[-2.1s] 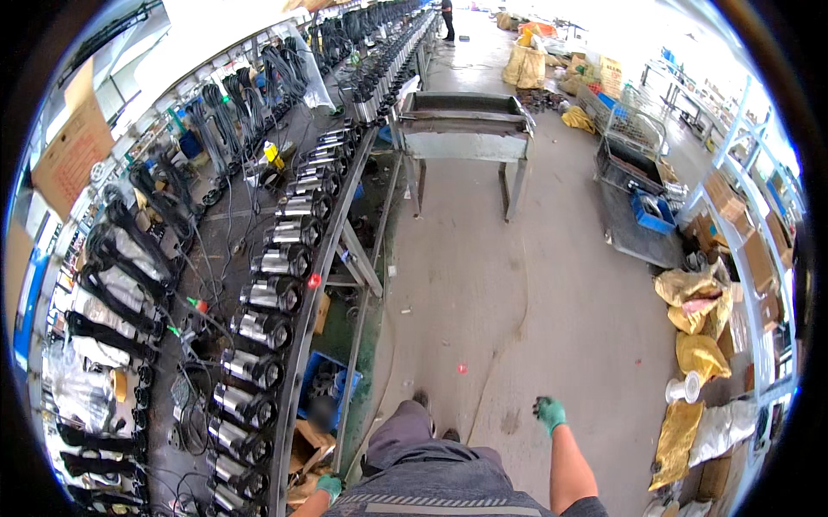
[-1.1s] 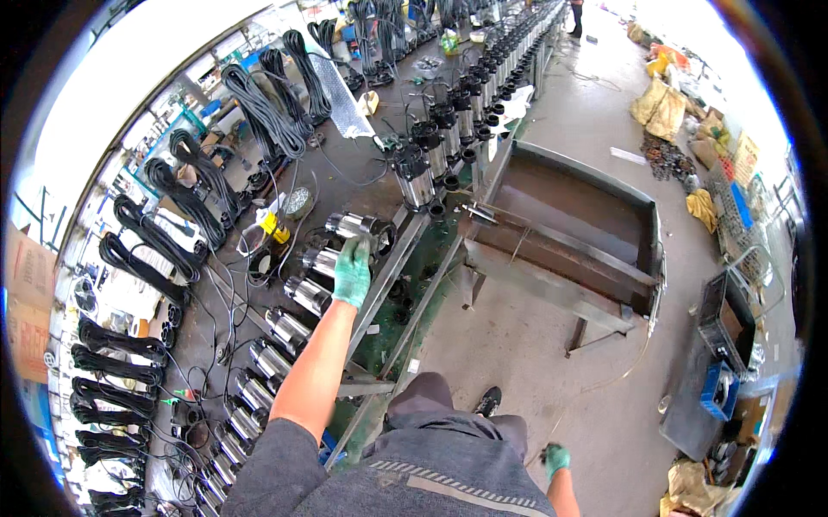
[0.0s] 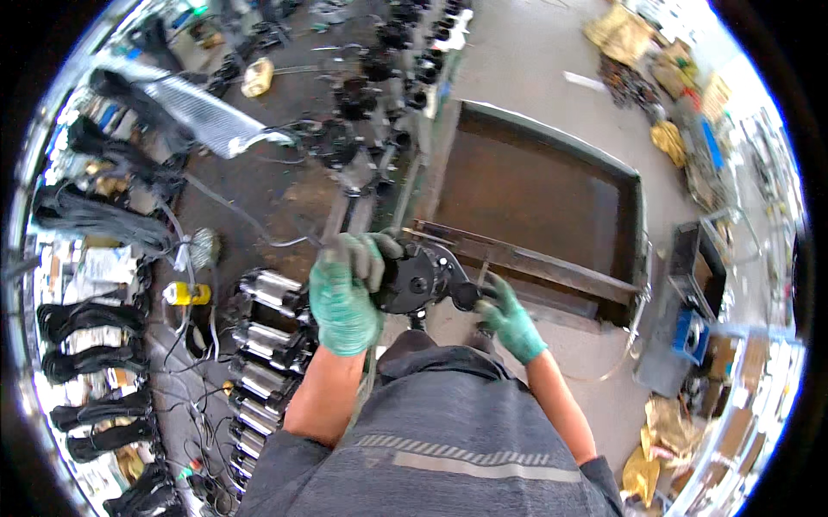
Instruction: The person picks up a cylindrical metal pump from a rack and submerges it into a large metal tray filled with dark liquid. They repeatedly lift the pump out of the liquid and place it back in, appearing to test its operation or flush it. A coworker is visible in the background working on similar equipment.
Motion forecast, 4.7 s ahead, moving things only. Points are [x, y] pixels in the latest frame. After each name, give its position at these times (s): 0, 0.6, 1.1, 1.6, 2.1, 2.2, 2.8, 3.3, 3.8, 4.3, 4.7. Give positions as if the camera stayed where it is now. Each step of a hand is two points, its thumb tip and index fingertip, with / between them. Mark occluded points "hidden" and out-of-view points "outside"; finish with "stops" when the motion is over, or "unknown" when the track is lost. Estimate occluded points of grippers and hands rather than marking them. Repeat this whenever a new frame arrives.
steel and black cylindrical pump: [417, 275] [523, 288] [524, 282] [529, 283] [527, 280] [526, 281] [518, 280] stops
coiled black power cable: [142, 106] [142, 106] [142, 106] [148, 91] [131, 87] [136, 96] [261, 207] stops
metal T-handle socket wrench: hidden hidden hidden hidden hidden hidden hidden [640, 314] [630, 315] [600, 314] [579, 309]
left hand: [337, 240]/[367, 273] [452, 256]/[455, 269] [332, 218]/[329, 214] [188, 119]/[163, 128] [184, 121]/[171, 118] [181, 122]/[171, 118] [334, 222]/[331, 216] [475, 293]/[457, 264] [482, 283]/[458, 259] stops
right hand: [488, 306]/[494, 278] [570, 288]/[569, 277] [573, 281]/[573, 275] [574, 280]/[573, 274] [574, 279]/[572, 272] [575, 279]/[573, 273] [564, 278]/[569, 270] [600, 318]/[609, 318] [620, 324]/[624, 327] [603, 323]/[601, 316] [574, 309]/[571, 304]

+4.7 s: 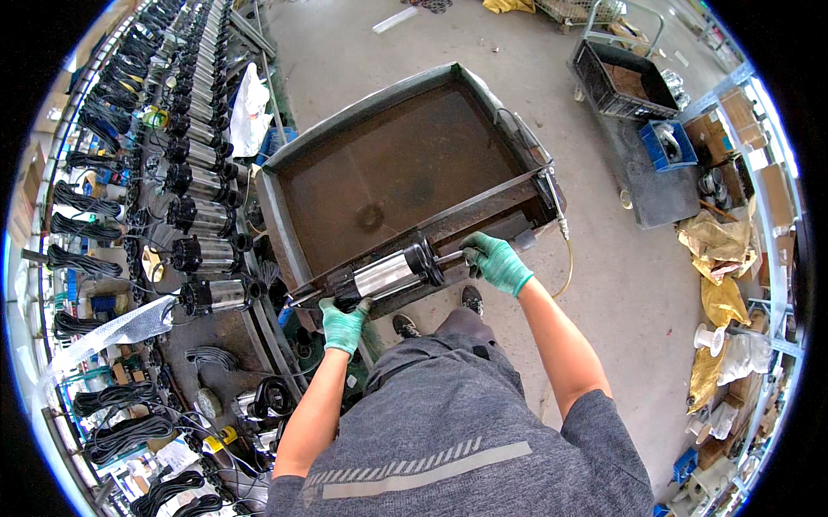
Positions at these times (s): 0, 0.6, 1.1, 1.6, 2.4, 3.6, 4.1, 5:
right hand: [466, 253]/[460, 251] [463, 244]/[464, 254] [455, 237]/[460, 253] [453, 238]/[454, 248] [457, 241]/[460, 261] [459, 242]/[460, 250] [460, 242]/[457, 245] [456, 254]/[453, 247]

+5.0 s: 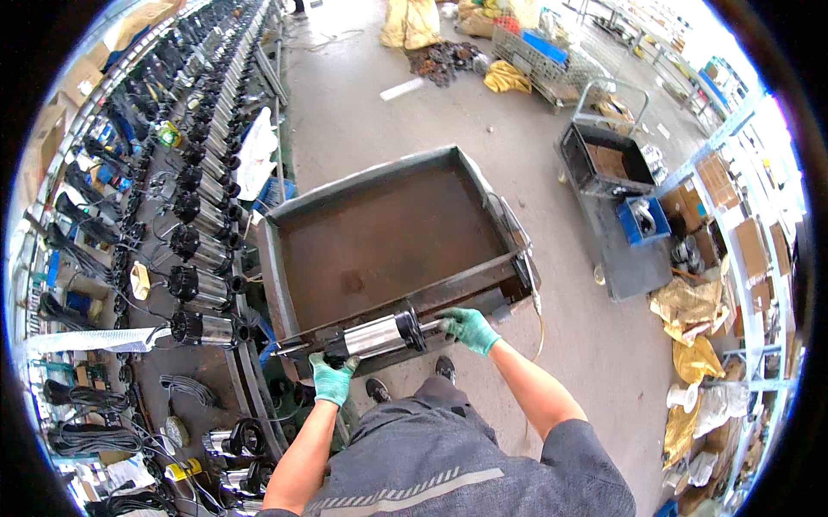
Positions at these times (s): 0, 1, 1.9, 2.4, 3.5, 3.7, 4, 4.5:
metal T-handle socket wrench: [436, 324] [506, 263] [522, 271] [522, 271] hidden hidden hidden hidden
long metal fitting with crossbar: [291, 349] [291, 349] [291, 349] [291, 349] [291, 349] [291, 350] [287, 353] [307, 359]
air gun with yellow hose: [530, 278] [530, 278] [471, 329] [470, 329] [524, 279] stops
left hand: [356, 360]/[327, 351] [353, 365]/[327, 356] [353, 361]/[326, 356] [354, 360]/[328, 354] [304, 354]/[294, 348] [284, 348]/[282, 346] [285, 345]/[288, 349] [302, 355]/[306, 357]
right hand: [439, 324]/[436, 317] [495, 267]/[501, 262] [457, 306]/[453, 314] [458, 307]/[453, 314] [456, 284]/[458, 275] [402, 310]/[405, 303] stops

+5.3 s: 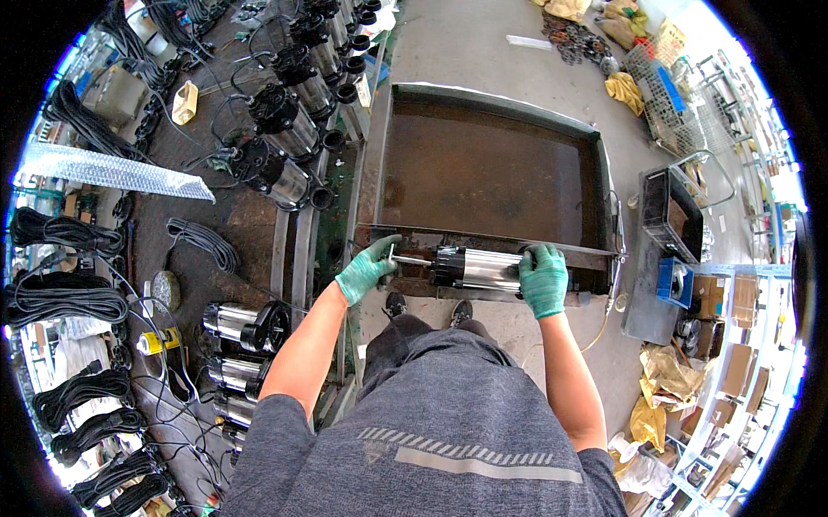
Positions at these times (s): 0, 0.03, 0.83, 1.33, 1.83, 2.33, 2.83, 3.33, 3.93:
left hand: [397, 260]/[402, 249] [397, 263]/[402, 249] [395, 255]/[402, 255] [395, 262]/[396, 246] [387, 267]/[377, 260] [387, 262]/[386, 246] [380, 249]/[385, 258] [384, 266]/[387, 262] [386, 269]/[383, 258]
right hand: [529, 254]/[531, 252] [528, 255]/[531, 253] [529, 255]/[531, 253] [521, 264]/[527, 255] [516, 261]/[519, 254] stops

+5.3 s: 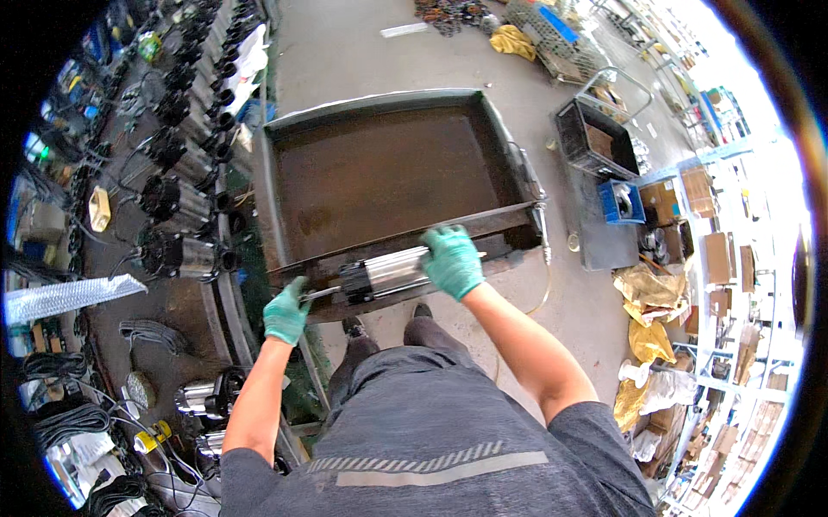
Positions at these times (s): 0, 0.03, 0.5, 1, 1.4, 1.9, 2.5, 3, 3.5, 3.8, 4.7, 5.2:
steel and black cylindrical pump: [395, 270] [396, 272] [405, 270] [405, 270] [393, 273] [396, 273] [394, 271] [392, 271] [404, 268] [404, 268] [407, 261] [433, 185]
long metal fitting with crossbar: [321, 293] [319, 294] [315, 295] [315, 295] [315, 295] [315, 295] [315, 295] [315, 295] [315, 295] [315, 295] [318, 285] [350, 194]
air gun with yellow hose: [542, 227] [542, 227] [537, 237] [380, 303] [299, 344] [293, 331] [293, 327] [290, 322] [526, 252] [544, 237] [544, 224] [544, 224]
left hand: [309, 299]/[304, 279] [309, 302]/[299, 278] [310, 336]/[284, 317] [349, 288]/[357, 280] [266, 307]/[282, 314] [284, 290]/[294, 302] [289, 291]/[299, 303] [259, 291]/[275, 293] [462, 252]/[459, 241] [353, 320]/[355, 312] [287, 310]/[282, 296] [287, 267]/[283, 265]
right hand: [429, 253]/[426, 243] [427, 252]/[426, 241] [533, 239]/[531, 249] [394, 337]/[379, 316] [431, 261]/[424, 247] [430, 251]/[426, 245] [431, 250]/[426, 245] [431, 264]/[425, 247] [531, 282]/[535, 270] [543, 255]/[547, 250] [457, 241]/[452, 238] [472, 167]/[471, 156]

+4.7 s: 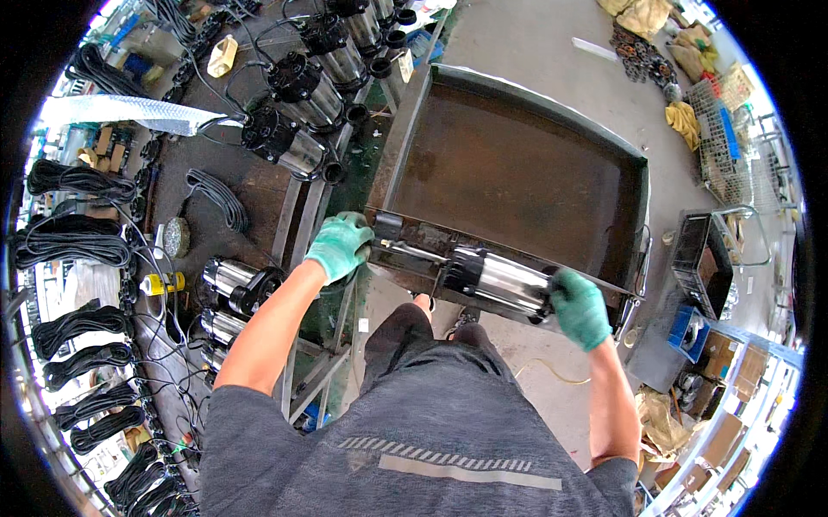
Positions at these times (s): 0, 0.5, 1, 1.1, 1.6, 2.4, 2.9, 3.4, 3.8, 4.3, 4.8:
steel and black cylindrical pump: [507, 282] [569, 227] [529, 209] [526, 208] [517, 199] stops
long metal fitting with crossbar: [413, 251] [493, 186] [472, 186] [466, 183] [458, 179] [464, 182] stops
left hand: [365, 248]/[368, 232] [393, 214]/[389, 209] [422, 191]/[410, 200] [422, 194]/[412, 202] [419, 197]/[407, 203] [410, 192]/[396, 195] stops
right hand: [557, 291]/[555, 286] [610, 234]/[614, 222] [563, 213]/[569, 197] [558, 212]/[564, 197] [559, 203]/[566, 194] [608, 248]/[610, 257] stops

